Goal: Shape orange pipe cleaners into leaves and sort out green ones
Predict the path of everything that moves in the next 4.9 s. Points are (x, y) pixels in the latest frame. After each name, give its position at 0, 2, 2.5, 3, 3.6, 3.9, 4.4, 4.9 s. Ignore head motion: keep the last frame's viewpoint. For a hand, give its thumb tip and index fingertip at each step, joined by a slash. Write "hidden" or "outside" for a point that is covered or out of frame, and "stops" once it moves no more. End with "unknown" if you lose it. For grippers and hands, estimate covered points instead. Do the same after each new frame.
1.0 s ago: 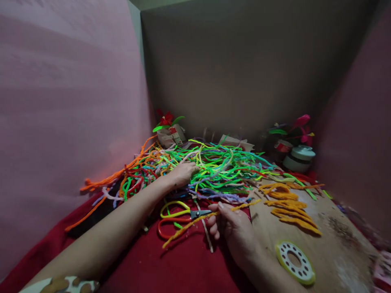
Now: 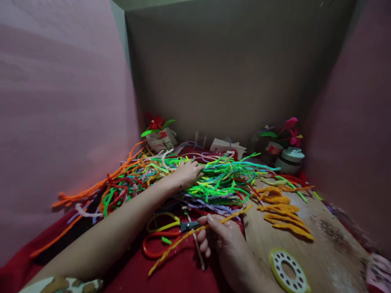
thin orange pipe cleaner: (203, 227) (203, 230) (202, 229) (203, 229) (203, 227) (203, 227) (198, 223) (192, 209)
fluffy orange pipe cleaner: hidden hidden hidden hidden (168, 143) (156, 142) (161, 101) (221, 162)
right hand: (208, 214)/(198, 224) (206, 216)/(199, 224) (206, 216)/(198, 224) (206, 217)/(198, 224) (207, 217)/(198, 224) (207, 217)/(198, 225) (203, 219)/(198, 225) (198, 214)/(195, 217)

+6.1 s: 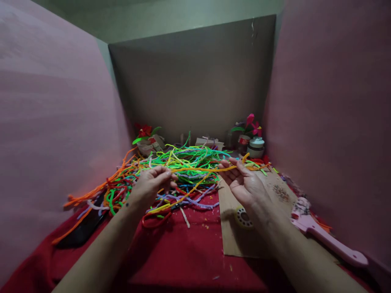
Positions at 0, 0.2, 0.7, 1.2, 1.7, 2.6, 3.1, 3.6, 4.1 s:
thin orange pipe cleaner: (197, 186) (195, 188) (198, 214) stops
fluffy orange pipe cleaner: (205, 170) (203, 169) (199, 177) (198, 182) (188, 196) (191, 204) (189, 218) (191, 212) (182, 211)
red and yellow handled scissors: (166, 211) (166, 211) (166, 211) (173, 205) (171, 207) (159, 192) (199, 188) (199, 184) (189, 178)
left hand: (174, 173)/(171, 176) (163, 160)/(163, 162) (155, 165)/(157, 170) (174, 206)/(178, 205) (165, 204)/(167, 205) (154, 203)/(151, 204) (208, 208)/(198, 196) (210, 202)/(205, 201) (195, 192)/(187, 186)
right hand: (237, 161)/(234, 159) (231, 167)/(228, 167) (223, 174)/(223, 176) (220, 182)/(219, 177) (215, 190)/(214, 187) (219, 194)/(220, 193) (216, 200)/(215, 199) (210, 197)/(206, 200) (212, 192)/(214, 199)

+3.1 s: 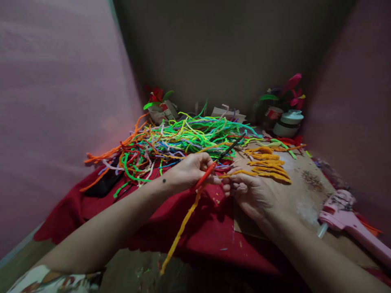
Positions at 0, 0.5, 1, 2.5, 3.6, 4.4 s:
fluffy orange pipe cleaner: (200, 192) (203, 186) (193, 183) (225, 206) (226, 213) (230, 216)
red and yellow handled scissors: (216, 163) (216, 158) (204, 149) (196, 187) (196, 190) (199, 194)
left hand: (224, 186)/(213, 171) (228, 179)/(220, 177) (210, 166)/(201, 159) (186, 183)/(183, 191) (182, 185)/(183, 191) (185, 192)/(185, 199)
right hand: (233, 178)/(232, 176) (227, 174)/(221, 176) (230, 169)/(230, 177) (226, 184)/(236, 198) (224, 189)/(235, 206) (223, 195)/(234, 210)

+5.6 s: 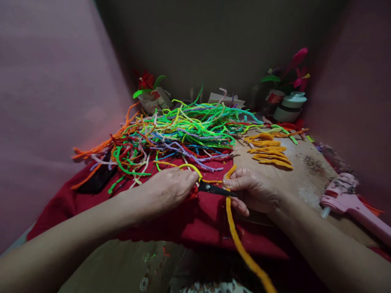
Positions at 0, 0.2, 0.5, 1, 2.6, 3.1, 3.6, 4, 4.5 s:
fluffy orange pipe cleaner: (229, 210) (229, 207) (242, 186) (213, 184) (201, 150) (194, 148) (196, 148) (199, 143) (204, 137)
red and yellow handled scissors: (200, 186) (197, 176) (194, 178) (200, 159) (200, 159) (200, 159) (200, 159) (200, 159) (190, 160)
left hand: (189, 185)/(191, 190) (183, 175)/(184, 180) (186, 178)/(185, 176) (201, 161)/(209, 147) (203, 146)/(198, 155) (203, 147)/(197, 161) (199, 142)/(194, 154) (178, 165)/(181, 165) (177, 162)/(178, 163)
right hand: (223, 184)/(234, 201) (227, 173)/(235, 185) (241, 154)/(245, 158) (232, 158)/(233, 161) unknown

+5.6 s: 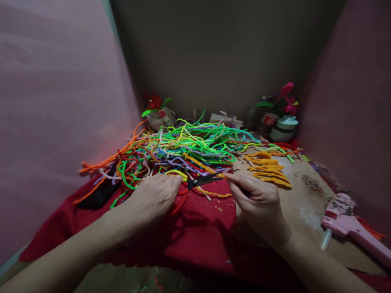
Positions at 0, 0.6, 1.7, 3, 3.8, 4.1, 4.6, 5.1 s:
red and yellow handled scissors: (189, 184) (190, 185) (192, 185) (193, 190) (193, 193) (192, 192) (193, 191) (190, 188)
left hand: (170, 189)/(175, 189) (170, 189)/(176, 191) (174, 189)/(176, 194) (172, 195)/(176, 200) (171, 198)/(176, 204) (172, 195)/(175, 201) (172, 197)/(177, 203) (172, 191)/(175, 197)
right hand: (232, 183)/(222, 177) (230, 183)/(222, 181) (228, 182)/(224, 184) (227, 186)/(223, 186) (225, 184)/(222, 187) (224, 188)/(220, 189) (226, 186)/(223, 187) (228, 182)/(223, 181)

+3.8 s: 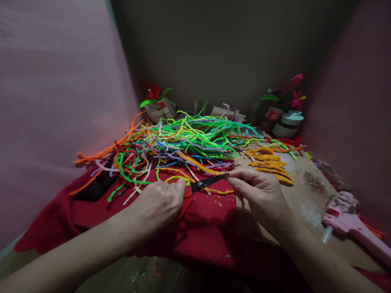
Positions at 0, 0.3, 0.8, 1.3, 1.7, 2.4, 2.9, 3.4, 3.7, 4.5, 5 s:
fluffy orange pipe cleaner: (202, 167) (203, 163) (203, 164) (207, 160) (203, 161) (201, 157) (186, 157) (186, 148) (215, 163) (220, 163) (221, 171)
red and yellow handled scissors: (193, 187) (191, 186) (193, 185) (190, 182) (191, 182) (178, 176) stops
left hand: (170, 192)/(175, 198) (171, 189)/(174, 195) (171, 191)/(176, 197) (172, 185)/(174, 191) (178, 185)/(178, 183) (203, 142)/(212, 149) (175, 120)/(182, 122) (202, 136)/(206, 146) (229, 156)/(226, 163) (220, 161)/(219, 162) (220, 159)/(221, 161)
right hand: (227, 179)/(224, 182) (226, 183)/(221, 184) (228, 181)/(225, 182) (230, 178)/(225, 176) (232, 178)/(227, 176) (216, 180)/(209, 181) (227, 176)/(219, 181) (243, 158)/(244, 153) (228, 155)/(226, 155) (227, 158)/(223, 154) (221, 167)/(217, 164)

